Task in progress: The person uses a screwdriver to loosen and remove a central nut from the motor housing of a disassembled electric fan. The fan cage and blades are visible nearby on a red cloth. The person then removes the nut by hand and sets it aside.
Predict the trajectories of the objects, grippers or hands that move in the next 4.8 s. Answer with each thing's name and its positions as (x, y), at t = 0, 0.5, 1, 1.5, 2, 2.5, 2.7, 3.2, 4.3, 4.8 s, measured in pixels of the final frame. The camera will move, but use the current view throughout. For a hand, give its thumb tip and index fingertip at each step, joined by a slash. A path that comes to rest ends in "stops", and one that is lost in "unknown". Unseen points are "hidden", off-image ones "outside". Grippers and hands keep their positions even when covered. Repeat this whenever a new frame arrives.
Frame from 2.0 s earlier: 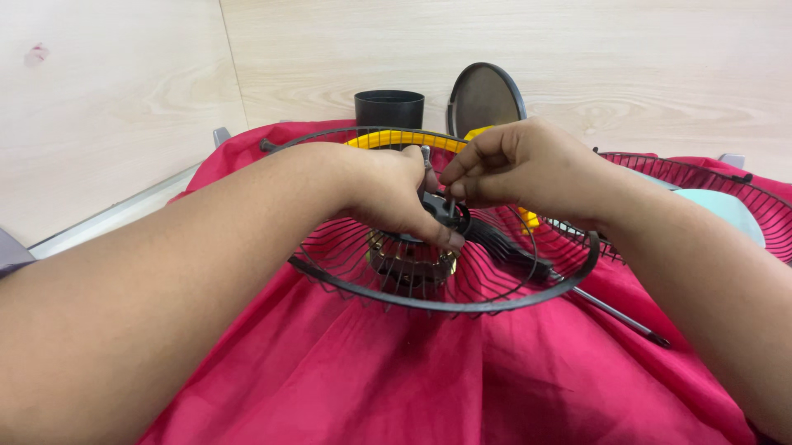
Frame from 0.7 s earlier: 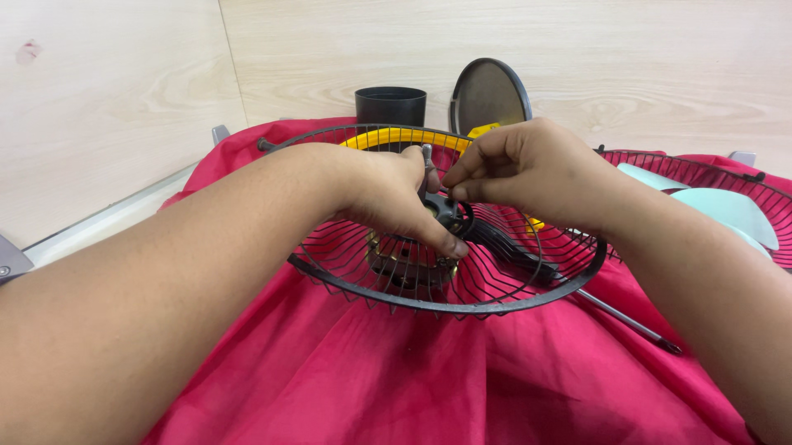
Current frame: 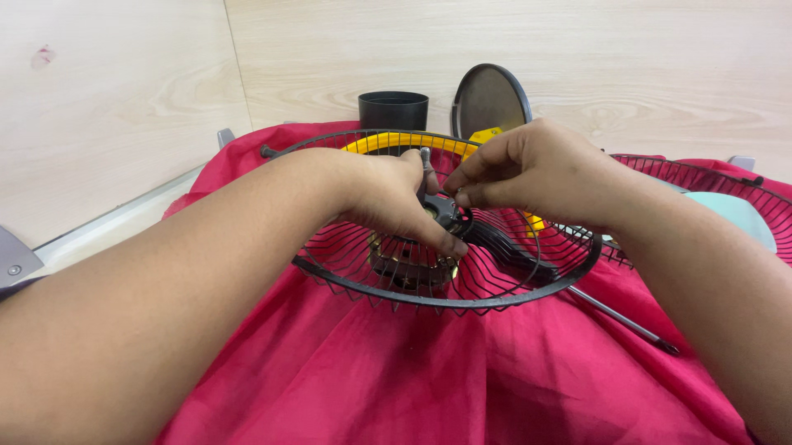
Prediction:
right hand: (467, 200)/(452, 187) (465, 198)/(444, 184) (466, 213)/(454, 207) (467, 197)/(447, 185) (461, 208)/(460, 199) (454, 214)/(477, 201) (468, 198)/(438, 180) (456, 197)/(441, 189) (444, 204)/(434, 194) (462, 204)/(493, 201)

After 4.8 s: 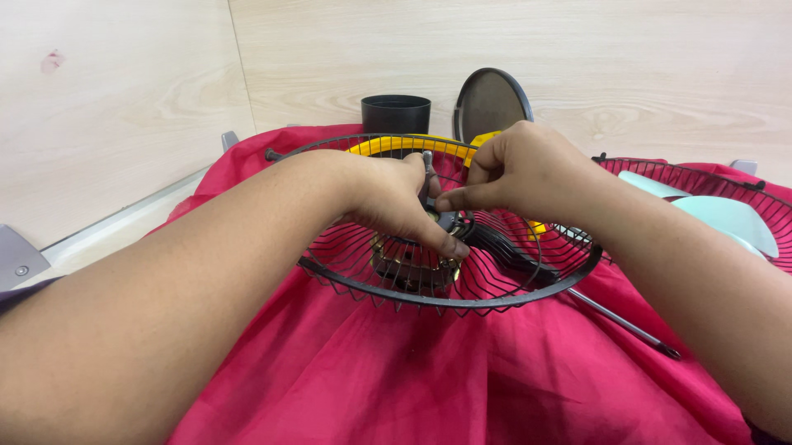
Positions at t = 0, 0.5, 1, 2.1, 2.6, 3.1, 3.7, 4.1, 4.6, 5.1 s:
right hand: (467, 208)/(499, 205) (461, 215)/(481, 200) (449, 212)/(444, 202) (449, 209)/(440, 200) (452, 213)/(456, 206) (462, 205)/(470, 200) (458, 210)/(463, 196) (454, 212)/(446, 196) (444, 206)/(440, 200) (456, 210)/(453, 204)

